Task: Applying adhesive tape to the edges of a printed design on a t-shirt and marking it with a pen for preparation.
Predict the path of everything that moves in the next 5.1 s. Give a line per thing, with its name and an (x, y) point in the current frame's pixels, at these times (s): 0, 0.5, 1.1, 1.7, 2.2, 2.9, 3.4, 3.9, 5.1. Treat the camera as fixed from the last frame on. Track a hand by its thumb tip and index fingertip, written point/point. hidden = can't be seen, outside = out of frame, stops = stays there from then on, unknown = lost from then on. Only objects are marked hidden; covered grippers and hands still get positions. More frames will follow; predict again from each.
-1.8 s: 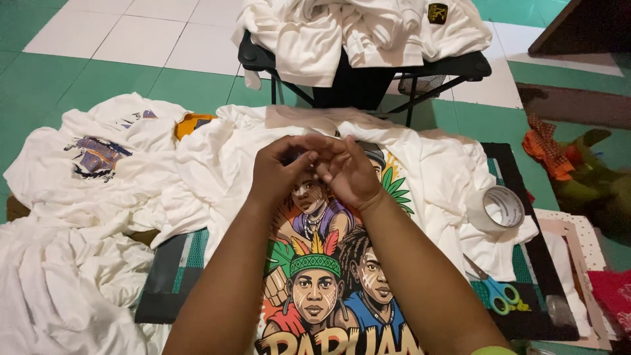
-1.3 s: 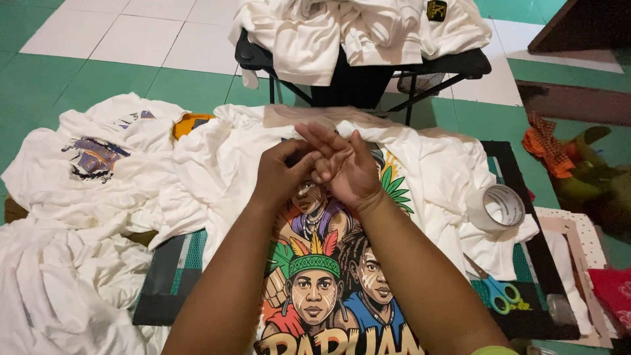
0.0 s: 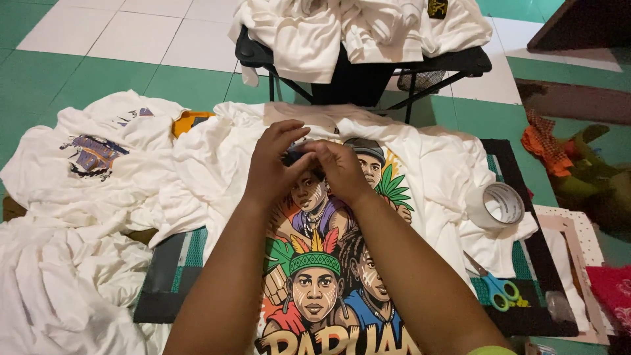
piece of clear adhesive tape: (297, 148) (300, 157) (297, 138) (290, 143) (287, 153) (298, 136) (382, 105) (361, 115) (313, 130)
left hand: (314, 154)/(311, 131) (317, 158)/(323, 143) (265, 145)/(267, 133) (266, 144)/(265, 130) (264, 145)/(264, 131) (259, 143)/(258, 132) (261, 142)/(260, 133) (278, 143)/(276, 135) (270, 145)/(271, 129)
right hand: (319, 141)/(299, 152) (307, 154)/(313, 175) (288, 177)/(287, 136) (276, 186)/(285, 143) (274, 202)/(280, 160) (280, 185)/(289, 135) (359, 137)/(376, 107) (349, 150)/(348, 139) (289, 176)/(305, 130)

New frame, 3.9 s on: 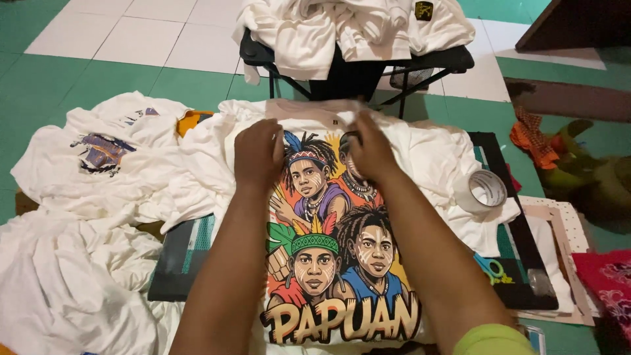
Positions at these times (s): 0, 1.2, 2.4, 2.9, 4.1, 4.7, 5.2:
piece of clear adhesive tape: (360, 108) (315, 122) (314, 126) (309, 140) (325, 121) (311, 144) (311, 146)
right hand: (349, 142)/(348, 131) (293, 165)/(307, 123) (294, 173)/(306, 130) (293, 179)/(303, 144) (301, 169)/(314, 122) (298, 180)/(304, 147) (304, 182)/(307, 154)

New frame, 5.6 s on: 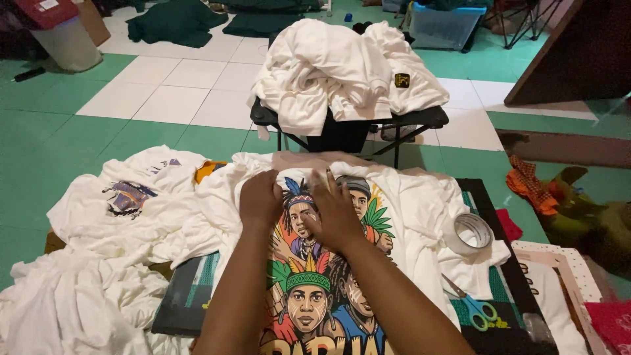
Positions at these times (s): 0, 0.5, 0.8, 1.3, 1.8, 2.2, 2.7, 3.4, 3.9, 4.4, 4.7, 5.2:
piece of clear adhesive tape: (314, 178) (309, 190) (317, 177) (310, 192) (310, 190) (307, 190) (309, 190) (311, 179) (305, 194) (310, 187) (309, 190) (340, 168)
right hand: (302, 217)/(307, 178) (299, 224)/(306, 191) (302, 214)/(311, 178) (299, 223)/(306, 192) (297, 224)/(305, 194) (297, 224)/(304, 194) (299, 225)/(303, 193) (299, 218)/(305, 182) (297, 228)/(302, 199) (300, 223)/(306, 188) (299, 222)/(308, 192) (323, 196)/(334, 170)

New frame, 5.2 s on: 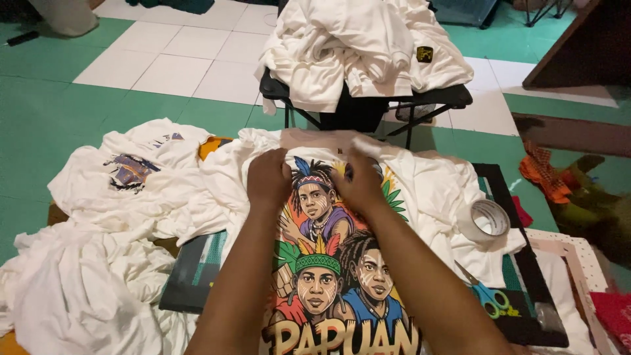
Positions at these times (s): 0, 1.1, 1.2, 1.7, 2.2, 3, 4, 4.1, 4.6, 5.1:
piece of clear adhesive tape: (352, 148) (334, 154) (333, 155) (323, 164) (333, 161) (335, 157) (339, 151) (335, 158) (346, 150) (345, 148)
right hand: (333, 177)/(345, 150) (317, 193)/(327, 154) (316, 193)/(326, 156) (315, 198)/(321, 164) (320, 196)/(327, 163) (319, 195)/(330, 156) (317, 189)/(334, 151) (317, 192)/(331, 160) (322, 185)/(339, 149) (322, 182)/(337, 148)

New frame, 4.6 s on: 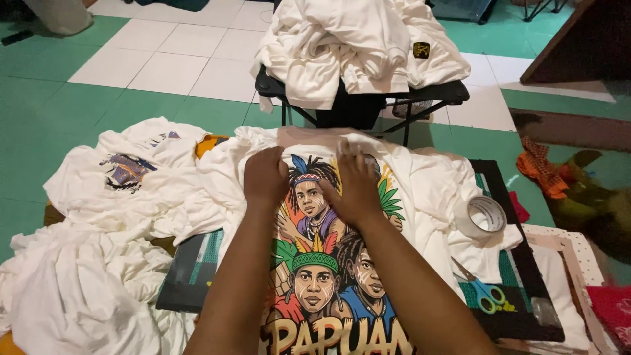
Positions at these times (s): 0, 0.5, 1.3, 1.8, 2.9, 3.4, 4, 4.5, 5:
piece of clear adhesive tape: (343, 148) (342, 146) (332, 158) (334, 155) (336, 156) (335, 159) (337, 154) (354, 145) (382, 126)
right hand: (320, 183)/(337, 146) (320, 180)/(334, 146) (317, 191)/(326, 159) (318, 189)/(327, 155) (320, 188)/(328, 156) (319, 189)/(328, 161) (323, 185)/(331, 154) (343, 170)/(340, 164) (369, 151)/(380, 123)

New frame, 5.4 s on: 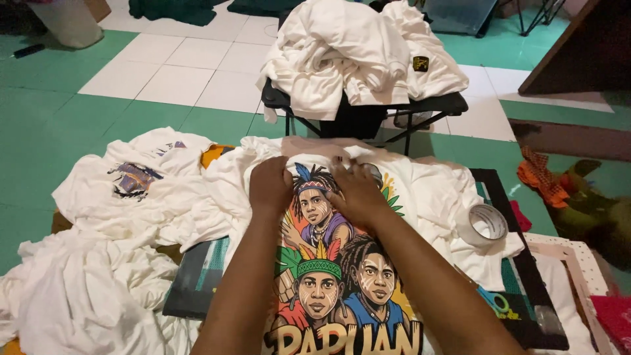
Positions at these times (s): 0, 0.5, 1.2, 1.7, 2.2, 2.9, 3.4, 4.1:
white t-shirt with Papuan print: (342, 245) (342, 245) (342, 245) (342, 245) (342, 245) (346, 268) (348, 282) (346, 276)
piece of clear adhesive tape: (337, 163) (362, 159) (402, 147) (409, 231) (438, 255) (446, 279) (382, 220) (393, 141)
left hand: (286, 172)/(287, 161) (287, 171)/(287, 160) (288, 167)/(286, 155) (289, 284)/(285, 257) (255, 318)/(251, 319) outside (317, 271)/(311, 261) (286, 176)/(280, 169)
right hand: (327, 196)/(331, 167) (343, 180)/(353, 161) (391, 169)/(401, 149) (401, 273)/(406, 234) (426, 283)/(433, 252) (440, 312)/(447, 274) (382, 244)/(377, 219) (382, 171)/(390, 144)

